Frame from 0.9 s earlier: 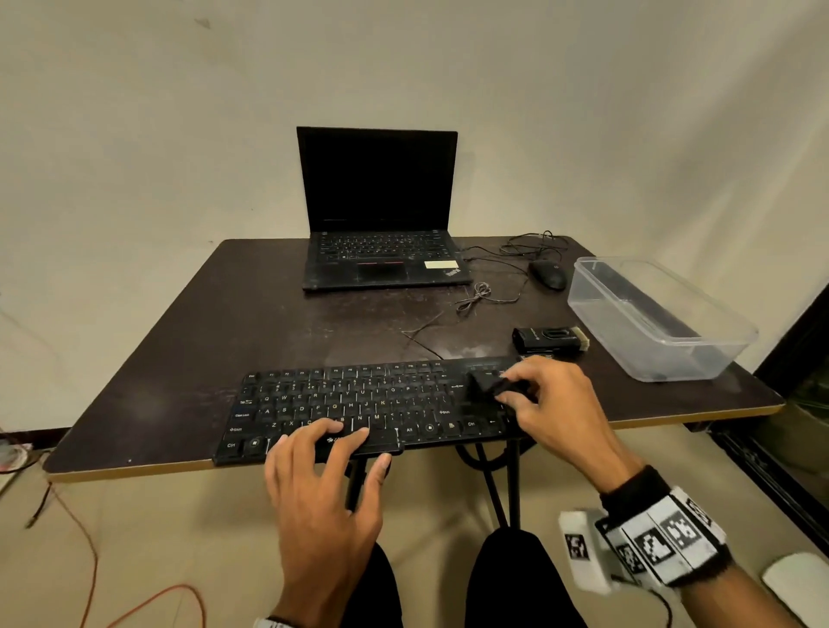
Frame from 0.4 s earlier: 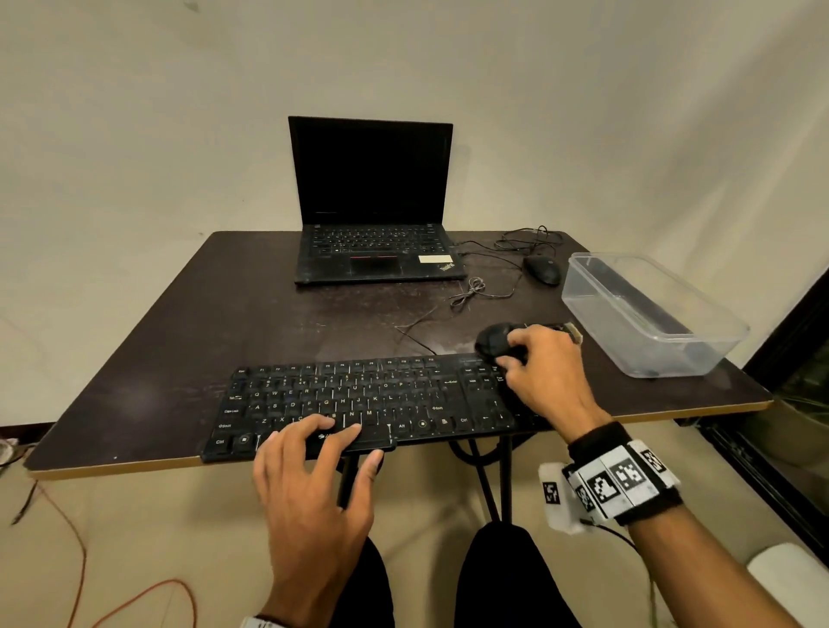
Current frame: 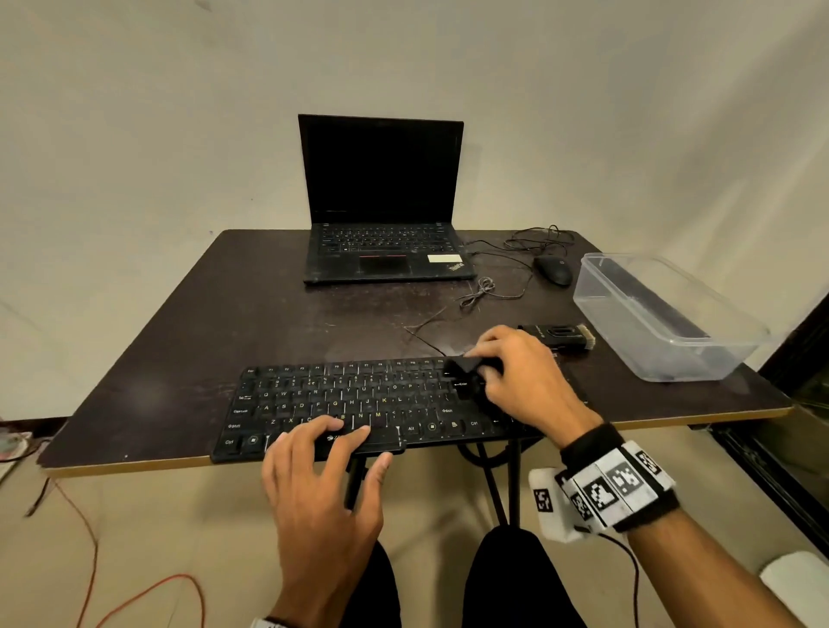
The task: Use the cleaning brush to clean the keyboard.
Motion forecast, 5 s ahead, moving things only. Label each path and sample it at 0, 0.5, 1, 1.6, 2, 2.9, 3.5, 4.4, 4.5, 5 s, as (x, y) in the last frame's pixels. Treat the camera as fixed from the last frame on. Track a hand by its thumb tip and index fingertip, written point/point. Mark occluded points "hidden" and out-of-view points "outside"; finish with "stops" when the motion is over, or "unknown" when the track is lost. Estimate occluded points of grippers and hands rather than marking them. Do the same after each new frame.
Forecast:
black cleaning cloth: (471, 372) (533, 349) (560, 358) (563, 381) (572, 385) (578, 401) (547, 424) (544, 351) (541, 348) (585, 364)
right hand: (484, 367)/(465, 359) (536, 361)/(525, 355) (564, 366)/(555, 352) (552, 384)/(540, 368) (579, 399)/(567, 379) (586, 411)/(581, 388) (560, 446)/(543, 416) (548, 361)/(540, 342) (549, 358)/(539, 339) (594, 366)/(578, 349)

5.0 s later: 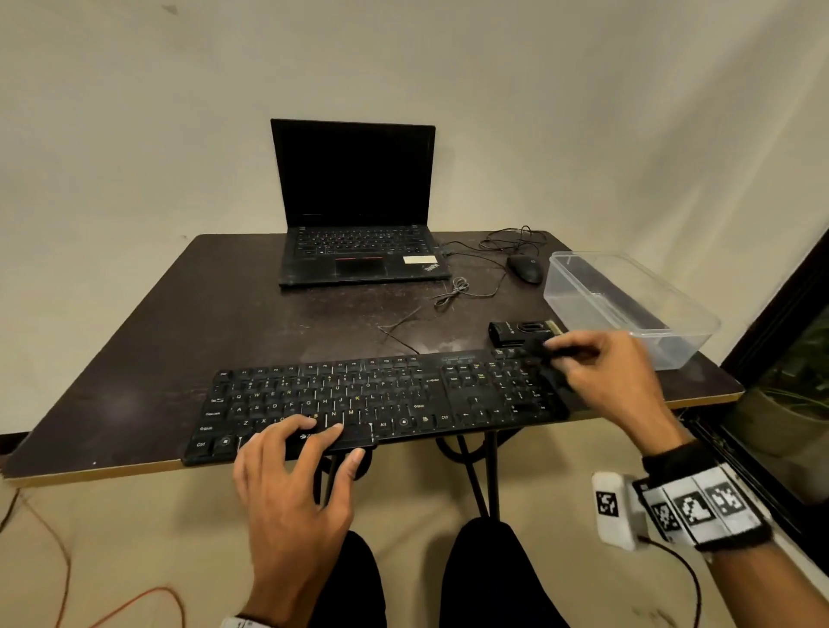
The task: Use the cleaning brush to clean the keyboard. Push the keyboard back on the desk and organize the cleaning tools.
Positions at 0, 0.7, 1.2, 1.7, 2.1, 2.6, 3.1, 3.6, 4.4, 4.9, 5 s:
black full-size keyboard: (372, 399) (372, 399) (372, 400) (348, 330) (348, 298) (370, 296) stops
black cleaning cloth: (551, 357) (569, 354) (572, 353) (572, 353) (572, 353) (572, 353) (572, 353) (572, 353) (572, 353) (565, 366) (570, 369)
black cleaning brush with tan bristles: (523, 333) (523, 333) (523, 333) (523, 333) (523, 333) (523, 333) (523, 333) (523, 333) (523, 333) (542, 337) (544, 340)
left hand: (353, 459)/(337, 435) (354, 454)/(335, 428) (261, 401)/(226, 385) (217, 309)/(207, 305) (247, 277)/(259, 288) (275, 276)/(292, 288) (288, 278)/(262, 281) (363, 401)/(362, 379) (503, 368)/(498, 346) (537, 355)/(558, 315) (548, 355)/(564, 317)
right hand: (558, 359)/(543, 343) (572, 376)/(570, 362) (531, 380)/(535, 385) (468, 319)/(486, 339) (452, 290)/(467, 286) (462, 294)/(479, 288) (469, 291)/(481, 272) (531, 369)/(530, 347) (572, 360)/(585, 327) (568, 378)/(562, 352) (573, 377)/(564, 355)

